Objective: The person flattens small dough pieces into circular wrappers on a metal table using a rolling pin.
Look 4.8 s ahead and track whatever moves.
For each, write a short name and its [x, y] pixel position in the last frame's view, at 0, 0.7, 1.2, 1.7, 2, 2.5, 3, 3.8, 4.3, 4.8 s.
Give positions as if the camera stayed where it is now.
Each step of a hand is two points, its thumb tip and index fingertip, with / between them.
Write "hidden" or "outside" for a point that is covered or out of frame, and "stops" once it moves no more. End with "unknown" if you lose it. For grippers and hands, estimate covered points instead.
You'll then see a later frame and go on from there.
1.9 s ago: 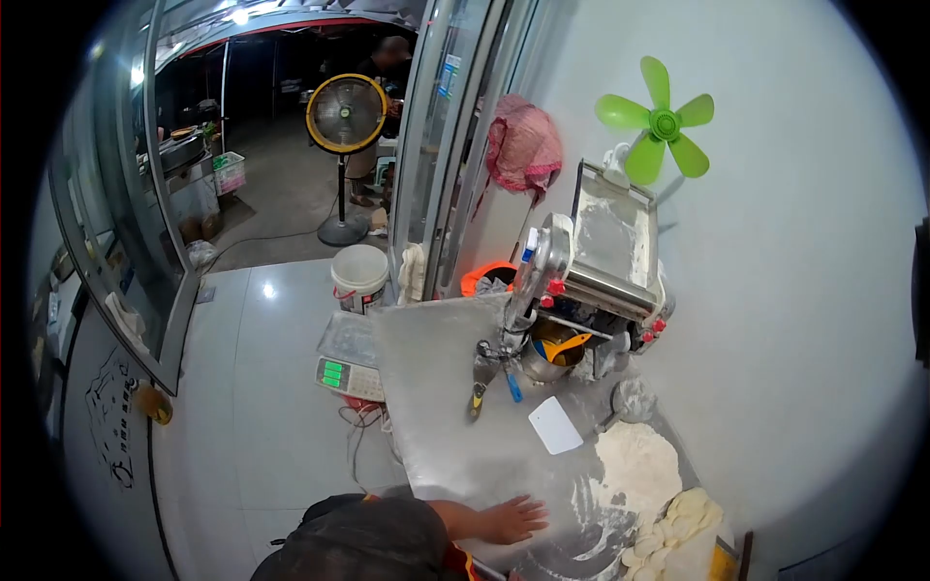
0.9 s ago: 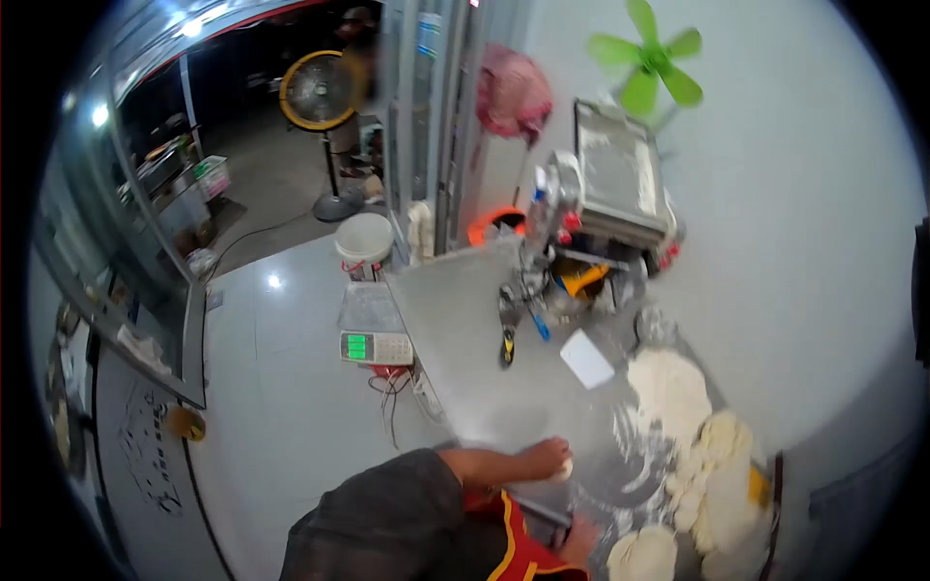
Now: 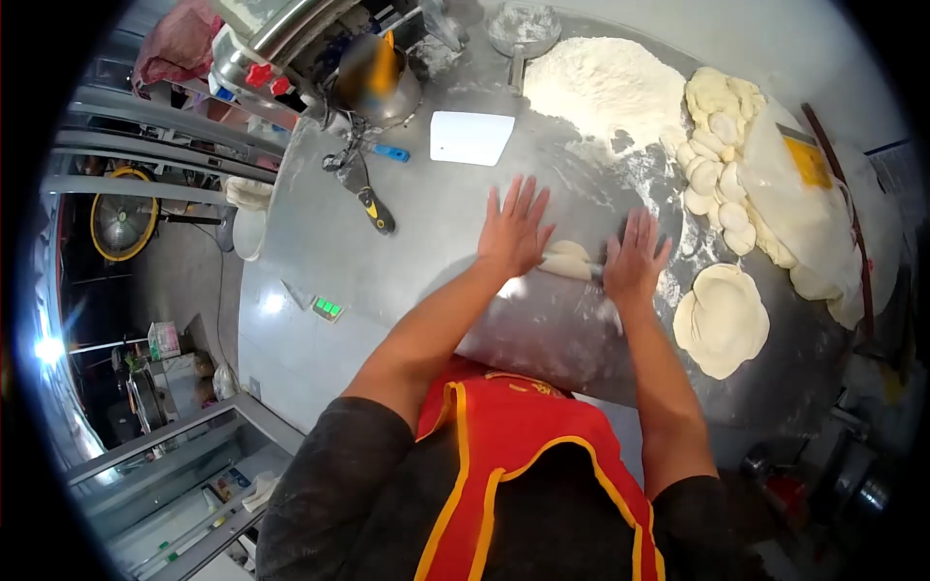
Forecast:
metal rolling pin: [578, 267] [562, 301] hidden hidden hidden hidden hidden hidden [558, 311] [570, 314]
small round dough piece: [565, 260] [564, 271] [569, 299] hidden hidden hidden hidden [560, 287] [541, 290] [536, 290]
left hand: [551, 228]/[541, 190] [544, 292]/[551, 272] [558, 286]/[562, 279] [573, 272]/[571, 268] [569, 272]/[566, 268] [568, 271]/[564, 269] [574, 268]/[566, 268] [540, 268]/[546, 264] [531, 282]/[527, 281] [538, 281]/[530, 284]
right hand: [612, 242]/[635, 214] [584, 321]/[594, 297] [527, 256]/[524, 235] [505, 231]/[504, 210] [508, 228]/[509, 208] [516, 227]/[518, 208] [523, 230]/[527, 211] [550, 238]/[556, 221] [558, 275]/[577, 244] [556, 281]/[577, 253]

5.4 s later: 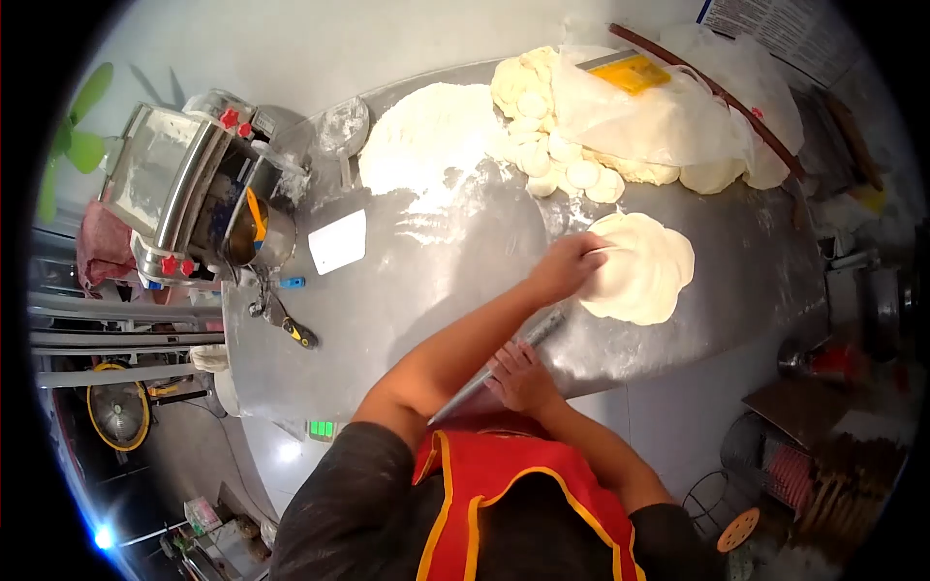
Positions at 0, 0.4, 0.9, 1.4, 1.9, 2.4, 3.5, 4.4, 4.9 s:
metal rolling pin: [497, 369] [520, 348] [494, 369] [493, 373] [495, 367] [479, 362] [473, 343] [518, 370] [509, 349]
small round dough piece: [610, 272] [607, 245] hidden hidden hidden hidden hidden hidden hidden
small round dough piece: [583, 174] [580, 174] [468, 194] [440, 313] [448, 329] [455, 344] [449, 312] [549, 253] [454, 330]
left hand: [605, 259]/[602, 254] [589, 181]/[599, 169] [468, 186]/[466, 173] [460, 316]/[458, 294] [495, 298]/[480, 259] [442, 353]/[427, 327] [438, 353]/[413, 324] [557, 269]/[566, 243] [470, 342]/[460, 311]
right hand: [488, 383]/[488, 354] [488, 381]/[485, 351] [489, 381]/[485, 351] [489, 381]/[485, 354] [488, 381]/[485, 353] [500, 369]/[491, 350] [488, 356]/[488, 324] [516, 379]/[520, 361] [495, 357]/[494, 328]

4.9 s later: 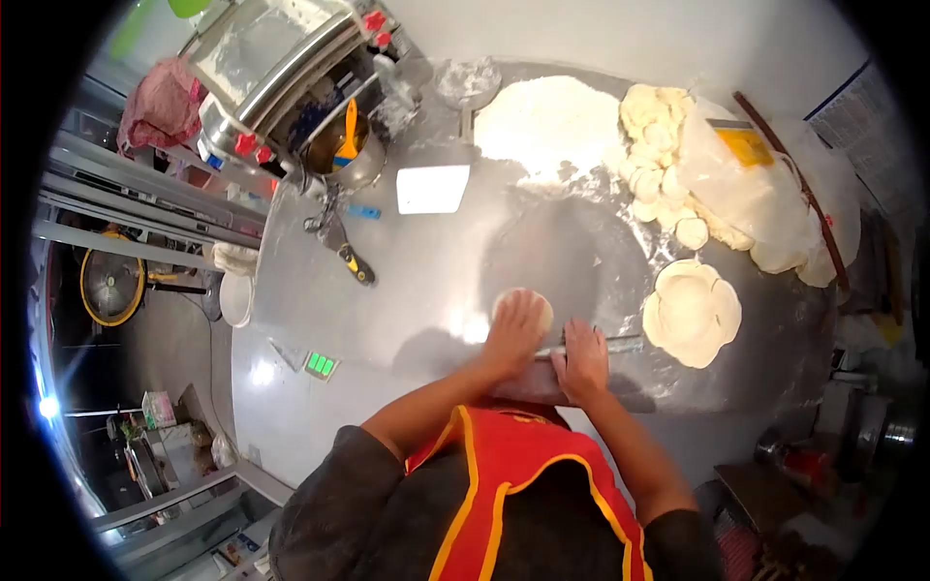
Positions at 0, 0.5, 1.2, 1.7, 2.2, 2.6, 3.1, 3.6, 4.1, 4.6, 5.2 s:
metal rolling pin: [574, 349] [547, 345] [546, 325] [552, 320] [541, 324] [544, 348] [555, 354] [581, 342] [556, 353] stops
small round dough piece: [523, 314] [518, 317] [522, 309] [529, 304] [516, 316] [505, 328] [524, 315] [682, 298] hidden hidden hidden
small round dough piece: [692, 232] [692, 232] [692, 232] [692, 232] [692, 232] [692, 232] [692, 232] [697, 235] [571, 210] hidden hidden
left hand: [536, 330]/[538, 298] [508, 300]/[502, 293] [509, 305]/[509, 305] [511, 304]/[510, 303] [508, 306]/[504, 303] [486, 302]/[483, 304] [542, 304]/[530, 297] [697, 238]/[706, 220] [576, 204]/[567, 194] [533, 266]/[532, 245] [568, 298]/[565, 263]
right hand: [558, 352]/[568, 325] [539, 338]/[550, 309] [531, 296]/[542, 266] [528, 295]/[535, 265] [527, 302]/[530, 275] [534, 345]/[541, 310] [535, 366]/[543, 333] stops

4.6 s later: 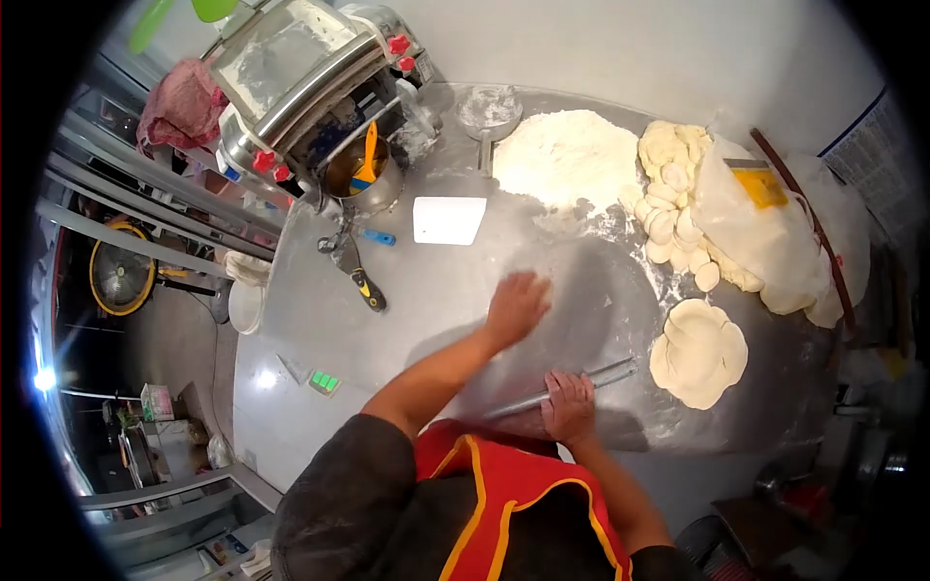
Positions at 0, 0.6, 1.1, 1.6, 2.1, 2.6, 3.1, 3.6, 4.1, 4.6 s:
metal rolling pin: [559, 392] [563, 388] [560, 398] [544, 355] [566, 293] [560, 371] [571, 403] [576, 380] [557, 388] [551, 385]
small round dough piece: hidden hidden [544, 348] [538, 321] [538, 321] [546, 322] [624, 231] [544, 352] [527, 348] [524, 354]
left hand: [544, 304]/[544, 283] [577, 337]/[577, 303] [535, 352]/[538, 326] [515, 342]/[502, 309] [543, 240]/[529, 206] [551, 313]/[546, 285] [619, 232]/[622, 215] [539, 376]/[549, 351] [513, 338]/[508, 324] [510, 337]/[509, 332]
right hand: [544, 402]/[550, 377] [544, 402]/[550, 378] [578, 403]/[579, 385] [572, 355]/[586, 327] [588, 256]/[602, 228] [565, 383]/[569, 365] [576, 411]/[579, 396] [561, 378]/[579, 354] [552, 370]/[568, 344] [546, 373]/[559, 344]

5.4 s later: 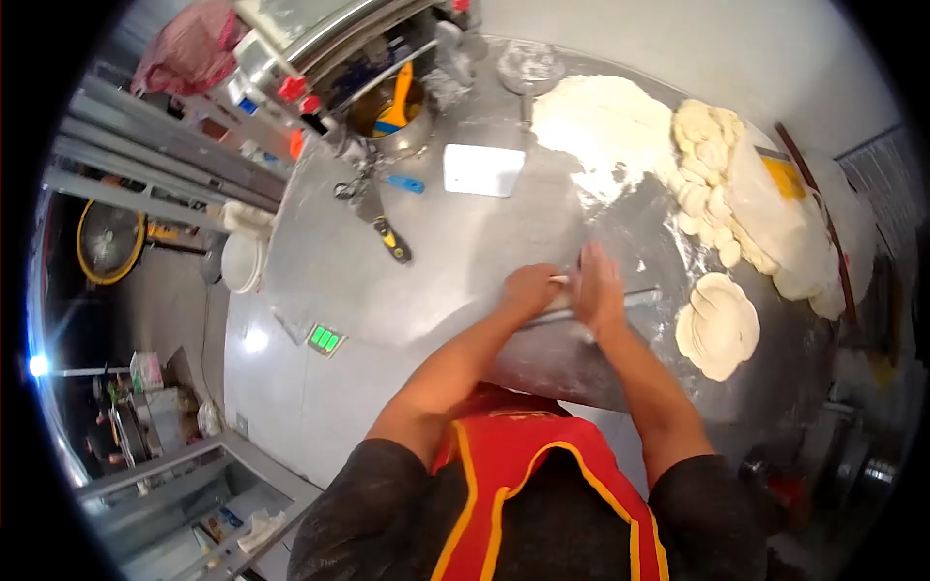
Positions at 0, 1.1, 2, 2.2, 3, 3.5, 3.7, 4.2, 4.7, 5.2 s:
metal rolling pin: [584, 309] [591, 351] [609, 354] [637, 340] [595, 355] stops
small round dough piece: [559, 295] [532, 317] [689, 291] stops
small round dough piece: [729, 253] [729, 253] [729, 253] [731, 254] [517, 258] [519, 257] [519, 257] [618, 231] hidden hidden
left hand: [560, 282]/[553, 276] [528, 296]/[520, 294] [721, 262]/[717, 254] [739, 255]/[739, 248] [566, 212]/[552, 187] [548, 280]/[561, 254] [523, 258]/[522, 238] [622, 233]/[622, 221] [591, 301]/[601, 277] [620, 306]/[623, 265]
right hand: [573, 275]/[587, 248] [576, 349]/[591, 314] [581, 366]/[604, 334] [574, 370]/[591, 341] stops

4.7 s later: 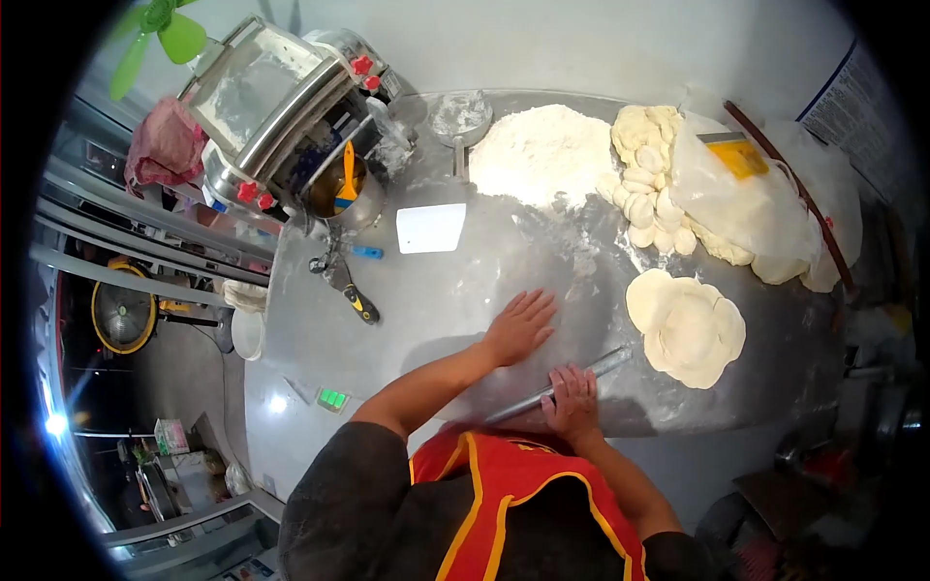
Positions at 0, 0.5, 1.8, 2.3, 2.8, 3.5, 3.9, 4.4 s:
metal rolling pin: [557, 389] [558, 385] [524, 335] [533, 375] [547, 404] [542, 360] [538, 347] [533, 345]
small round dough piece: hidden hidden [517, 336] [524, 338] [459, 278] [515, 351] [512, 340] [513, 343]
left hand: [546, 334]/[552, 309] [576, 334]/[572, 294] [501, 319]/[488, 286] [524, 325]/[513, 311] [452, 284]/[448, 263] [509, 334]/[502, 322] [515, 330]/[510, 324] [513, 333]/[506, 334]
right hand: [544, 398]/[554, 374] [542, 397]/[552, 373] [550, 325]/[555, 291] [555, 384]/[556, 369] [567, 410]/[562, 392] [528, 326]/[540, 299] [521, 312]/[529, 284] [517, 309]/[524, 282]

